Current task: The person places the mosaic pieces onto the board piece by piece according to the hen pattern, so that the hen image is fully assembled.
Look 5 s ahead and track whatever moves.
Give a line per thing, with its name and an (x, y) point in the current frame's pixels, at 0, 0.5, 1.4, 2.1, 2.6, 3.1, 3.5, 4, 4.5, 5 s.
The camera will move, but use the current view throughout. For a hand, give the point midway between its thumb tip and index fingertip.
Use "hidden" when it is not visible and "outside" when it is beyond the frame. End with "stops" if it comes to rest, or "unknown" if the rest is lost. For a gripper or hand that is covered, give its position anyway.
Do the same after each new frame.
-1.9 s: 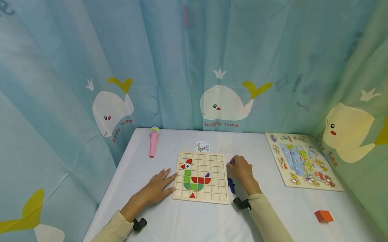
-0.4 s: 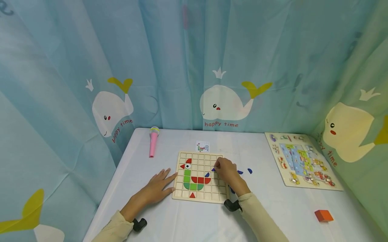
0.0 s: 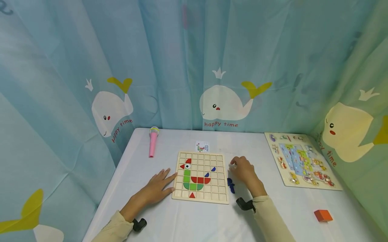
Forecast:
blue half-circle mosaic piece: (240, 171) (239, 169) (233, 167) (233, 166) (231, 167) (217, 173) (214, 175) stops
right hand: (238, 166) (247, 172) (241, 169) (239, 168) (238, 169) (224, 174) (222, 176) (222, 174) (250, 167) (256, 171)

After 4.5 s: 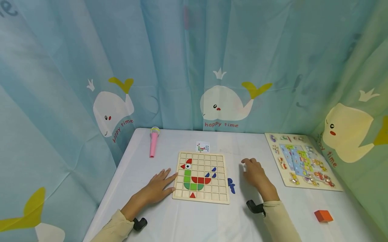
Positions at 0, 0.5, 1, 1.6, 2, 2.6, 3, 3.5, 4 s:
blue half-circle mosaic piece: (249, 170) (248, 170) (251, 173) (250, 173) (238, 173) (219, 181) (217, 181) stops
right hand: (250, 168) (256, 172) (258, 174) (257, 175) (245, 175) (225, 183) (223, 183) (223, 183) (241, 177)

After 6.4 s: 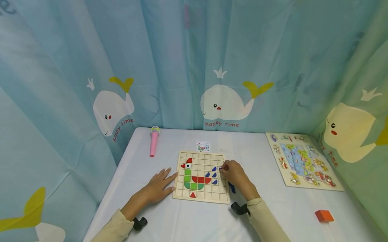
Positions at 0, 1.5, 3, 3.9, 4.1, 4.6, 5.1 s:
blue half-circle mosaic piece: (229, 184) (231, 179) (228, 171) (222, 175) stops
blue half-circle mosaic piece: (232, 186) (232, 186) (232, 186) (232, 186) (232, 186) (232, 186) (236, 178)
right hand: (229, 171) (240, 177) (236, 174) (229, 177) (230, 178) (240, 182) (243, 180)

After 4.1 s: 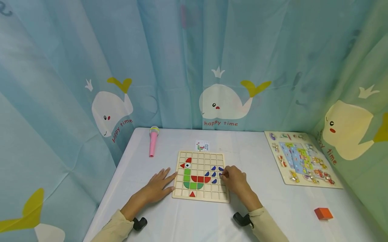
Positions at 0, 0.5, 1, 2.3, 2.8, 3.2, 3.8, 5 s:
blue half-circle mosaic piece: (232, 185) (232, 185) (235, 177) (225, 177) (222, 180) (221, 179) (221, 181) (222, 182)
right hand: (230, 177) (240, 180) (243, 179) (232, 181) (229, 182) (229, 182) (229, 184) (243, 187)

